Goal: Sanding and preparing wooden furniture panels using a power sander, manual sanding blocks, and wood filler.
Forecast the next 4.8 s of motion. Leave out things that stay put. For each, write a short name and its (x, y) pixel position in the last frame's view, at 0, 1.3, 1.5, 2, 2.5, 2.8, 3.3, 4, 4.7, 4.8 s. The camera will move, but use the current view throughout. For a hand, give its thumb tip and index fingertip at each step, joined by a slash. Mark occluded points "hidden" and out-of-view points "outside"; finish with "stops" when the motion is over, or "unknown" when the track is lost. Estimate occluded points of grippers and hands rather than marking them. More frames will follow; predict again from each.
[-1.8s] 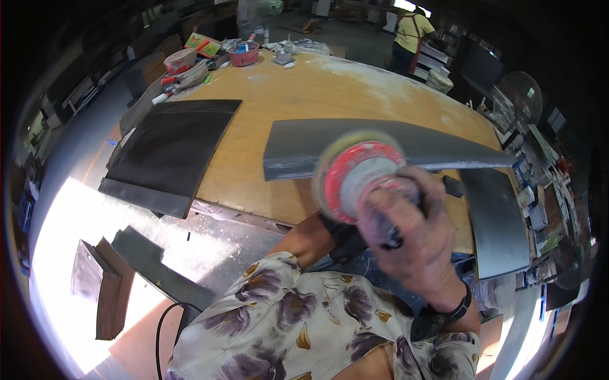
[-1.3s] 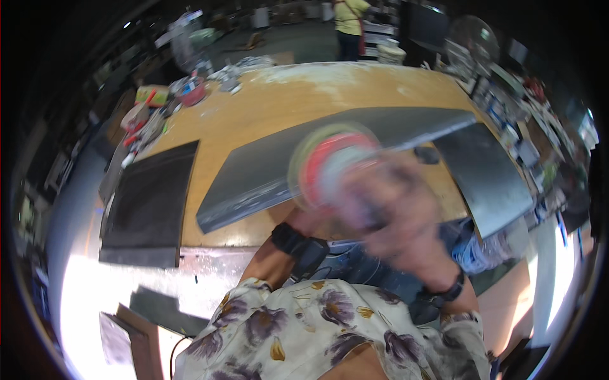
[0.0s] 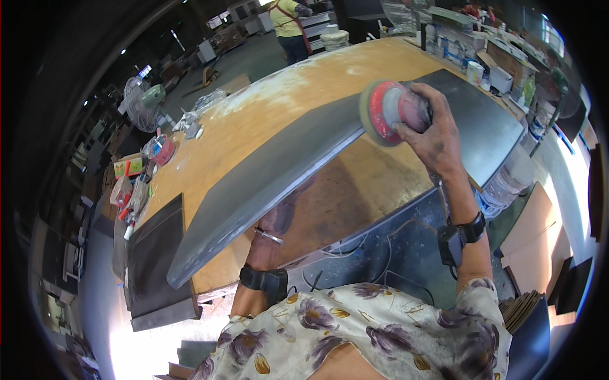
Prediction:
red and grey orbital power sander: (394, 112) (424, 101) (430, 101) (425, 108) (333, 155) (305, 160) (415, 104) (338, 128) (318, 146) (312, 149)
large dark grey wooden panel: (271, 173) (273, 161) (269, 164) (261, 171) (248, 172) (245, 168) (263, 166) (254, 174) (252, 178) (247, 185)
left hand: (284, 181)/(298, 164) (246, 204)/(249, 191) (247, 209)/(244, 192) (235, 214)/(233, 201) (246, 214)/(235, 201) (219, 222)/(224, 212) (235, 210)/(235, 193) (243, 196)/(255, 179) (271, 173)/(285, 156) (263, 178)/(275, 158)
right hand: (398, 128)/(411, 90) (424, 115)/(437, 83) (429, 116)/(447, 83) (426, 124)/(441, 94) (319, 199)/(305, 181) (304, 205)/(286, 193) (417, 120)/(432, 88) (355, 150)/(354, 115) (339, 164)/(325, 135) (334, 156)/(324, 124)

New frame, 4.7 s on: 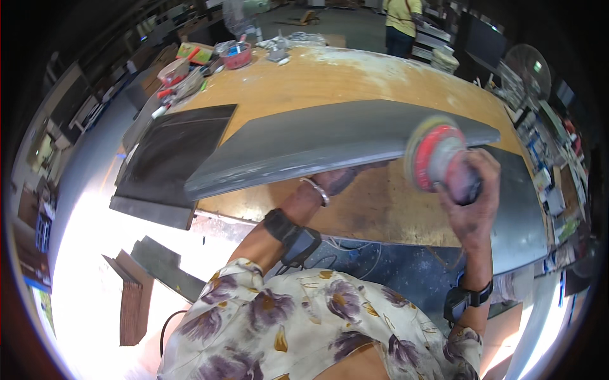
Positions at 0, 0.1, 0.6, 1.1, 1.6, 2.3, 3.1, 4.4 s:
red and grey orbital power sander: (442, 160) (435, 158) (272, 187) (500, 173) (447, 211) (487, 180) (468, 195) (461, 200)
large dark grey wooden panel: (338, 138) (329, 140) (339, 131) (351, 124) (350, 70) (386, 97) (386, 91) (379, 103)
dark sanding block: (461, 173) (461, 173) (461, 173) (461, 173) (461, 173) (461, 173) (461, 173) (491, 114)
left hand: (363, 145)/(379, 138) (353, 145)/(371, 134) (332, 176)/(348, 157) (339, 129)/(361, 125) (326, 85)/(349, 78) (350, 112)/(370, 106) (345, 101)/(362, 92) (329, 115)/(348, 109)
right hand: (439, 185)/(460, 158) (440, 176)/(464, 148) (276, 237)/(251, 227) (499, 182)/(520, 164) (447, 218)/(458, 196) (352, 157)/(343, 115) (454, 211)/(456, 195) (470, 129)/(488, 102)

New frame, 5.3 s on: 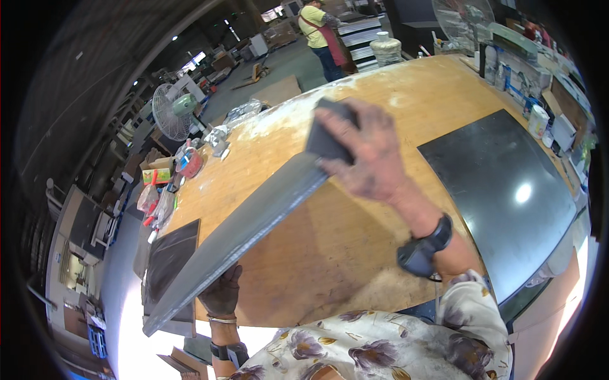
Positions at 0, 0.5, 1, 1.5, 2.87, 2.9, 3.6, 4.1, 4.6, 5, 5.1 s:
large dark grey wooden panel: (249, 218) (228, 227) (247, 224) (284, 257) (287, 268) (287, 270) (295, 274) stops
dark sanding block: (332, 131) (250, 201) (364, 136) (390, 255) (376, 298) (377, 301) (342, 345) (359, 353) (326, 363) (305, 366) (284, 355)
left hand: (196, 275)/(212, 258) (202, 273)/(207, 246) (197, 279)/(212, 258) (267, 320)/(276, 312) (236, 331)/(239, 331) (238, 331)/(240, 331) (85, 349)/(53, 307) (78, 333)/(56, 307) (82, 306)/(62, 281) (293, 307)/(301, 292) (313, 304)/(322, 288)
right hand: (327, 162)/(321, 115) (274, 218)/(252, 179) (351, 139)/(370, 105) (384, 252)/(395, 229) (373, 302)/(388, 278) (376, 307)/(391, 283) (343, 339)/(364, 323) (352, 353)/(375, 338) (323, 360)/(349, 355) (300, 359)/(328, 362) (276, 348)/(302, 350)

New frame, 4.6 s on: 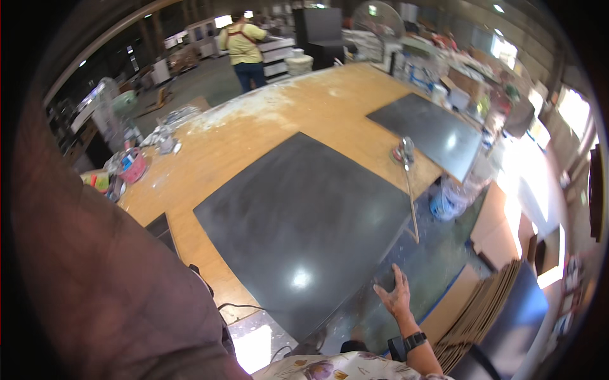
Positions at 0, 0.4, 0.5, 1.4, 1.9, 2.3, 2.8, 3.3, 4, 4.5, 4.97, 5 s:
dark sanding block: (385, 280) (373, 292) (346, 297) (393, 231) (401, 221) (404, 223) (400, 232) (384, 252) (332, 292) (352, 277) (361, 263) (360, 267)
right hand: (376, 287)/(394, 263) (363, 294)/(384, 280) (331, 302)/(358, 283) (382, 236)/(406, 226) (391, 225)/(410, 219) (388, 230)/(410, 223) (394, 230)/(411, 227) (374, 252)/(397, 247) (316, 295)/(349, 285) (341, 276)/(372, 262) (343, 273)/(375, 259) (344, 272)/(376, 259)

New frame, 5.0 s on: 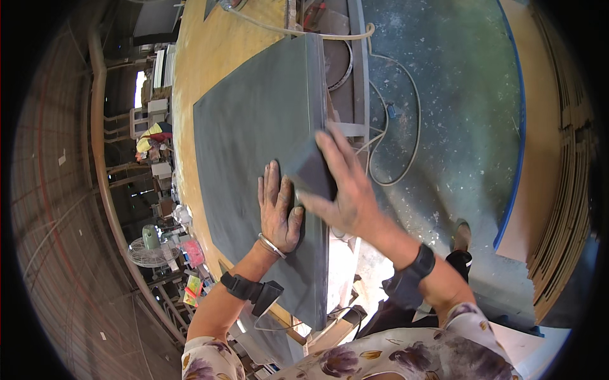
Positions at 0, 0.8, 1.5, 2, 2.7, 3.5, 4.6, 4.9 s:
dark sanding block: (312, 172) (326, 206) (311, 134) (331, 175) (324, 300) (317, 304) (315, 247) (321, 287)
left hand: (300, 208)/(287, 170) (299, 211)/(284, 173) (302, 244)/(291, 217) (300, 243)/(289, 216) unknown
right hand: (302, 198)/(322, 135) (310, 224)/(339, 176) (305, 161)/(325, 99) (314, 200)/(353, 149) (312, 304)/(335, 278) (306, 310)/(325, 288) (305, 266)/(332, 233) (309, 293)/(334, 267)

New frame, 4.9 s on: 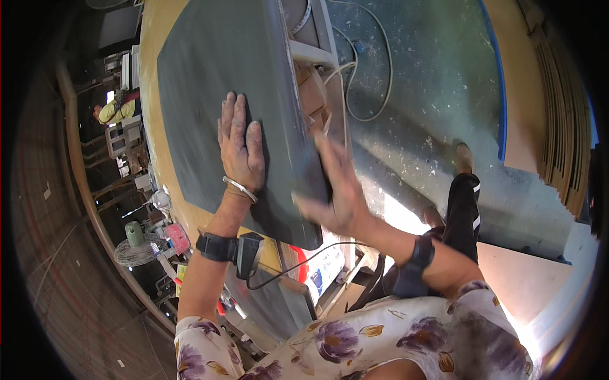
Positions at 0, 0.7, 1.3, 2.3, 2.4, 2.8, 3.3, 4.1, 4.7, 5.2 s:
dark sanding block: (310, 174) (320, 236) (301, 155) (350, 236) (349, 200) (323, 214) (308, 71) outside outside outside
left hand: (254, 124)/(241, 95) (250, 116)/(237, 94) (257, 116)/(241, 93) (236, 109)/(229, 90) (236, 109)/(228, 91) (238, 112)/(228, 93) (247, 120)/(230, 94) unknown
right hand: (296, 194)/(321, 129) (317, 257)/(322, 212) (286, 168)/(301, 104) (339, 246)/(356, 204) (340, 211)/(368, 159) (315, 232)/(337, 190) (293, 97)/(322, 53) (289, 11)/outside outside outside

